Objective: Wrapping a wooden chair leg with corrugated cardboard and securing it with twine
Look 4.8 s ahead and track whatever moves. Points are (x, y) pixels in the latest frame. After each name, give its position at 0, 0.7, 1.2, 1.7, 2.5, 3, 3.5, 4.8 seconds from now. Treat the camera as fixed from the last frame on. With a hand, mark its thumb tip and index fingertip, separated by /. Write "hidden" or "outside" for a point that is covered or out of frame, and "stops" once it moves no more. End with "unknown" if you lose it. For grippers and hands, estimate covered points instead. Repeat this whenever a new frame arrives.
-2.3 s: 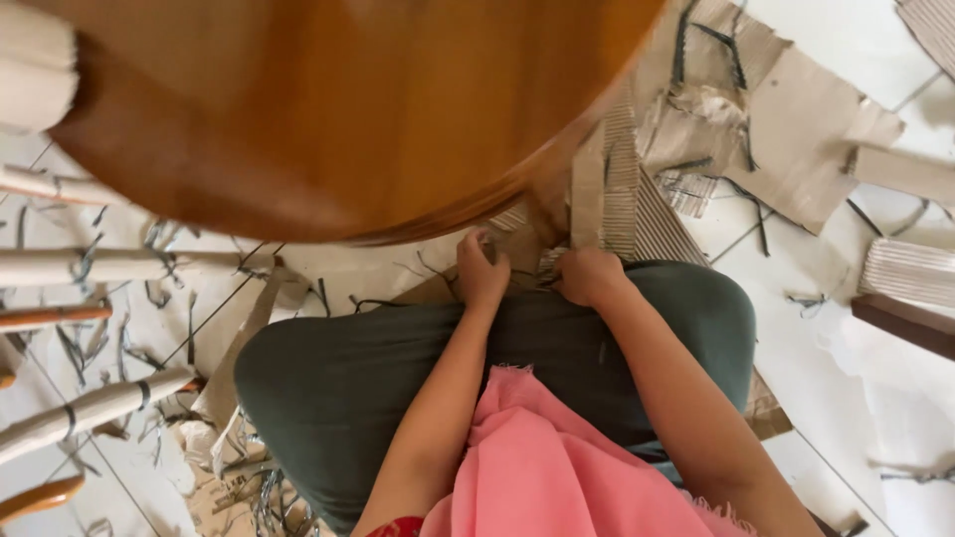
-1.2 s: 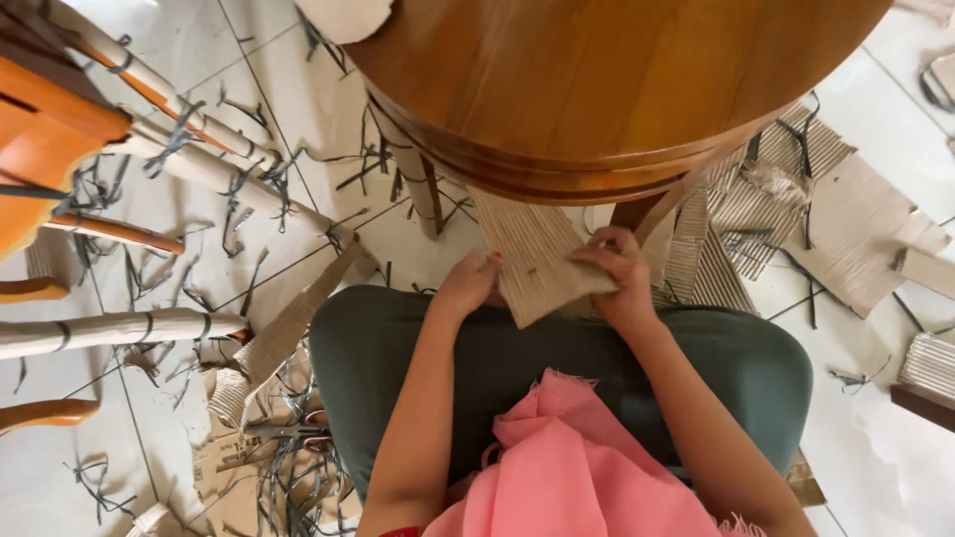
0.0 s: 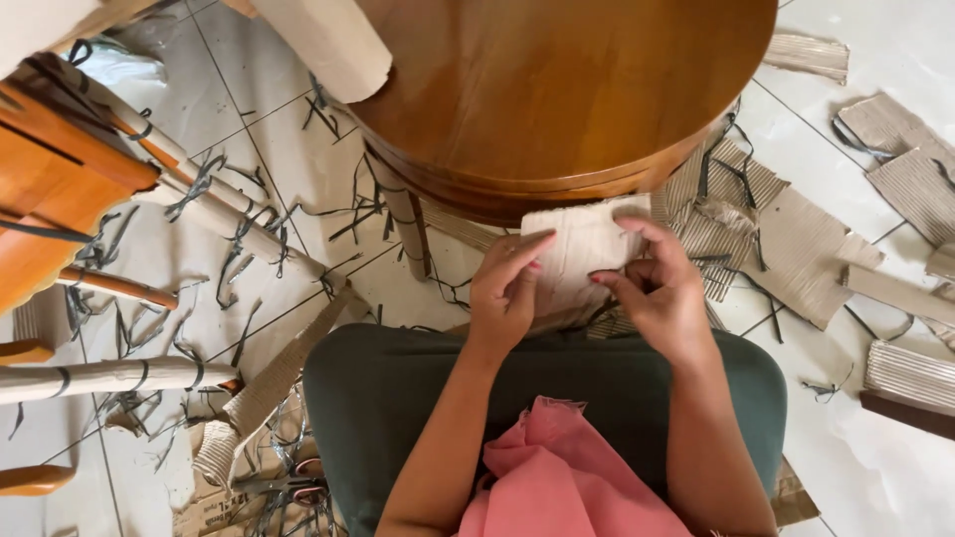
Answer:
corrugated cardboard sheet: (582, 257) (621, 270) (628, 264) (627, 253) (615, 254) (573, 261) (561, 272) (568, 279)
left hand: (540, 257)/(554, 236) (602, 270)/(602, 230) (630, 263)/(617, 230) (615, 239)/(602, 226) (612, 212)/(584, 188) (560, 221)/(559, 214) (532, 233)/(526, 204) (545, 282)/(537, 250)
right hand: (595, 278)/(622, 223) (631, 258)/(651, 252) (648, 255)/(668, 248) (648, 228)/(663, 220) (623, 225)/(658, 197) (571, 236)/(598, 217) (568, 250)/(592, 240) (592, 275)/(596, 237)

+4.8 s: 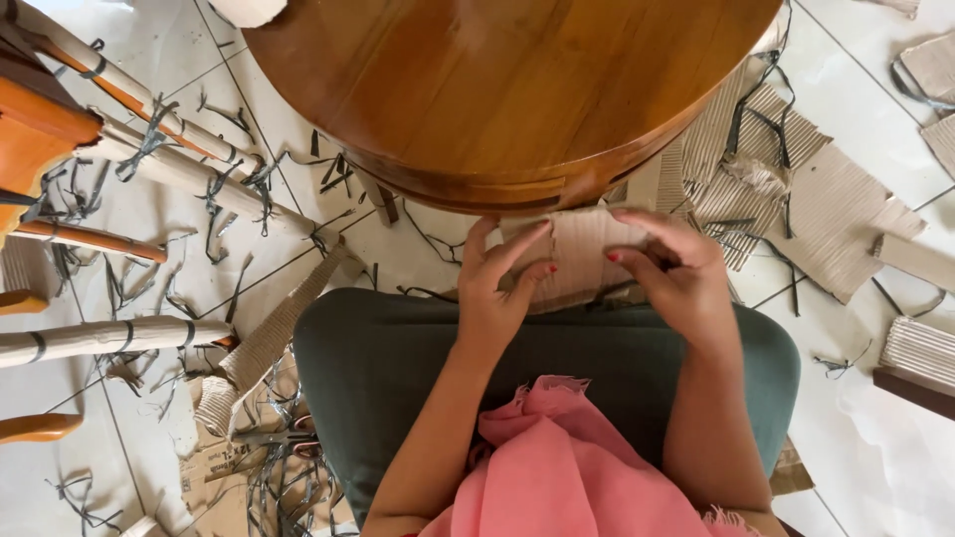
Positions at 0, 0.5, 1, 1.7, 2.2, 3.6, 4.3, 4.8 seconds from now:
corrugated cardboard sheet: (576, 257) (571, 265) (584, 265) (583, 266) (587, 255) (572, 230) (560, 231) (554, 235)
left hand: (550, 258)/(541, 223) (555, 277)/(543, 223) (550, 263)/(547, 248) (551, 250)/(556, 228) (570, 260)/(562, 230) (547, 210)/(512, 178) (556, 205)/(547, 172) (542, 207)/(541, 171)
right hand: (603, 252)/(611, 210) (615, 256)/(608, 235) (620, 238)/(613, 240) (628, 221)/(634, 220) (610, 231)/(623, 222) (607, 200)/(647, 197) (598, 198)/(591, 191) (664, 216)/(664, 195)

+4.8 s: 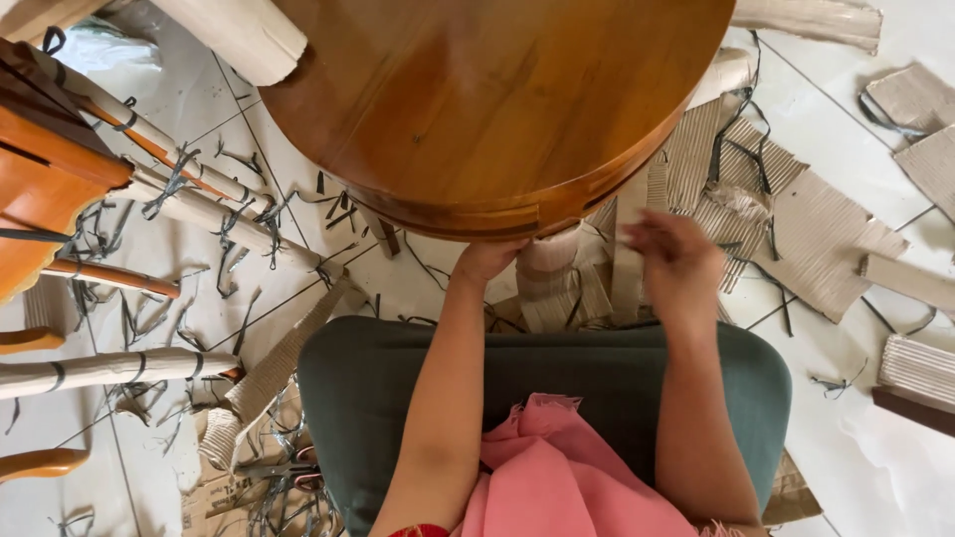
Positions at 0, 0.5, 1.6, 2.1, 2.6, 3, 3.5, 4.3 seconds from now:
corrugated cardboard sheet: (548, 261) (559, 281) (579, 246) (579, 246) (558, 245) (551, 252) stops
dark twine piece: hidden hidden (635, 257) (654, 226) hidden hidden hidden (467, 277)
left hand: (535, 235)/(533, 201) (536, 236)/(506, 193) (575, 237)/(532, 248) (573, 239)/(535, 244) (543, 245)/(528, 254) (544, 239)/(522, 212) (532, 229)/(519, 196) (510, 236)/(498, 280)
right hand: (642, 236)/(640, 217) (638, 261)/(650, 258) (640, 268)/(637, 280) (681, 226)/(673, 215) (567, 253)/(569, 215) (515, 252)/(534, 205) (528, 258)/(538, 206) (528, 247)/(581, 191)

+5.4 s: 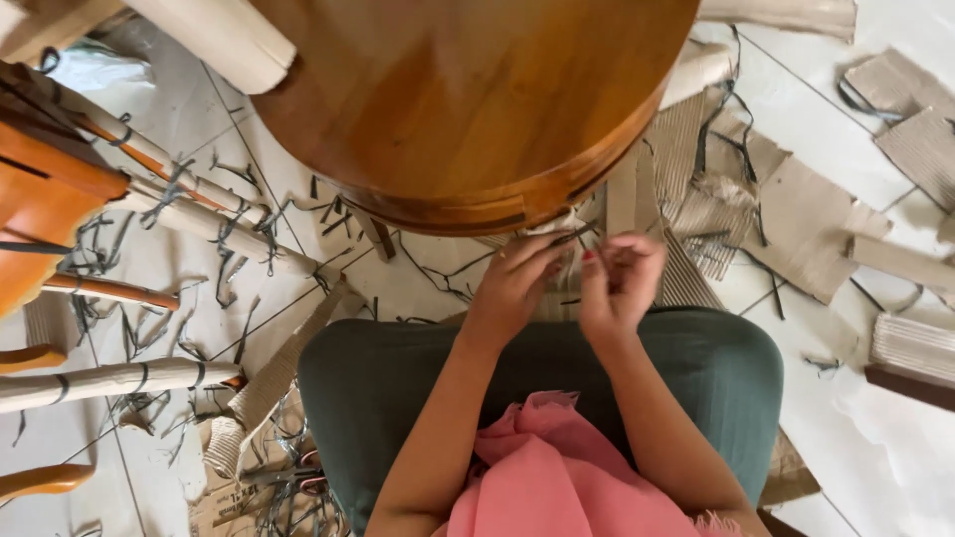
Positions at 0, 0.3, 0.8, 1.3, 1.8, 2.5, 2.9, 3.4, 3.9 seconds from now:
corrugated cardboard sheet: (563, 246) (555, 230) (543, 241) stops
dark twine piece: (575, 234) (569, 244) (535, 253) (546, 252) (543, 249) (546, 249) (538, 249) (546, 248) (553, 243)
left hand: (558, 259)/(575, 241) (554, 269)/(577, 265) (545, 255)/(550, 236) (545, 250)/(517, 213) (535, 258)/(510, 220) (543, 253)/(541, 246) (509, 274)/(515, 276) (481, 266)/(493, 266) (476, 266)/(474, 266)
right hand: (594, 254)/(620, 241) (545, 289)/(550, 275) (565, 249)/(558, 249) (587, 261)/(553, 266) (561, 248)/(551, 255) (552, 249)/(544, 259) (563, 247)/(563, 252) (592, 254)/(615, 265) (598, 226)/(619, 269)

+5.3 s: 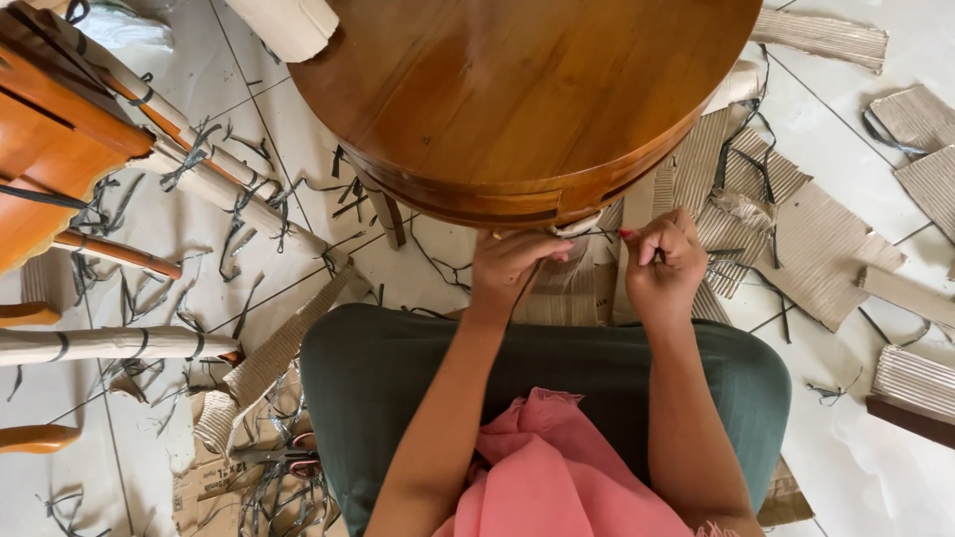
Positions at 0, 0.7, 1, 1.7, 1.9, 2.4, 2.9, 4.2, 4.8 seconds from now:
corrugated cardboard sheet: (567, 248) (567, 248) (567, 248) (567, 248) (567, 248) (567, 248) (567, 248) (557, 270) (562, 262)
dark twine piece: (579, 234) (566, 237) (565, 234) (566, 250) (566, 250) (563, 247) (560, 252) (570, 244) (570, 244)
left hand: (560, 251)/(570, 241) (562, 243)/(575, 246) (567, 239)/(570, 252) (562, 257)/(549, 253) (562, 258)/(557, 244) (551, 274)/(551, 232) (548, 258)/(530, 250) (526, 293)/(530, 287) (529, 283)/(532, 279)
right hand: (626, 224)/(648, 265) (548, 281)/(567, 310) (587, 247)/(563, 243) (573, 250)/(573, 248) (568, 257)/(572, 254) (569, 253)/(568, 251) (560, 264)/(566, 255) (582, 284)/(582, 279) (537, 296)/(578, 256)

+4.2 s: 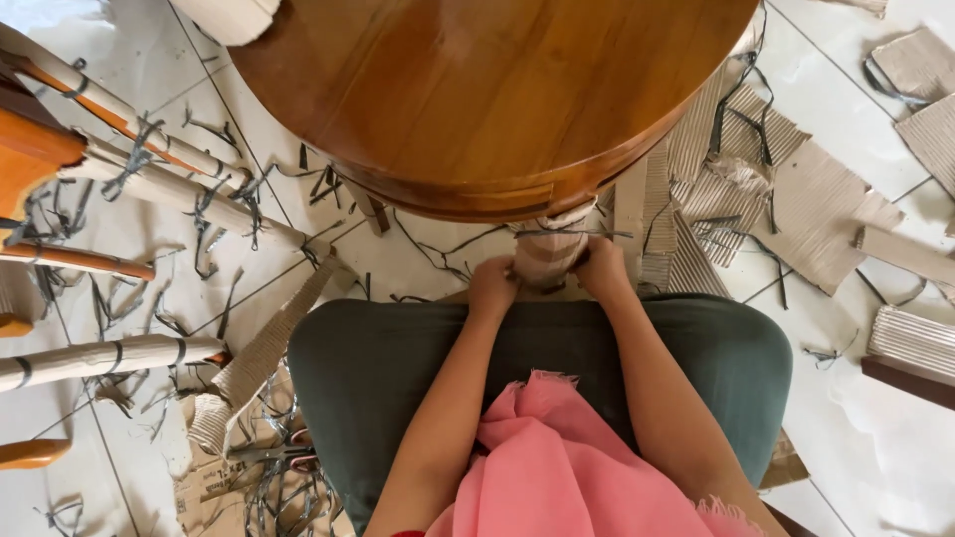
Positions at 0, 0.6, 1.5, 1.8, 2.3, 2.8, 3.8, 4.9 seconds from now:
dark twine piece: hidden hidden hidden hidden hidden (403, 237) (671, 195) (561, 277)
left hand: (518, 275)/(522, 267) (520, 263)/(523, 259) (506, 344)/(494, 320) (460, 320)/(462, 298) (459, 297)/(462, 284) (424, 250)/(426, 237) (496, 251)/(488, 227) (552, 272)/(561, 271)
right hand: (575, 261)/(575, 256) (530, 279)/(571, 236) (520, 321)/(528, 328) (451, 287)/(458, 261) (476, 286)/(478, 281) (485, 310)/(490, 272) (668, 200)/(671, 202) (582, 287)/(570, 280)

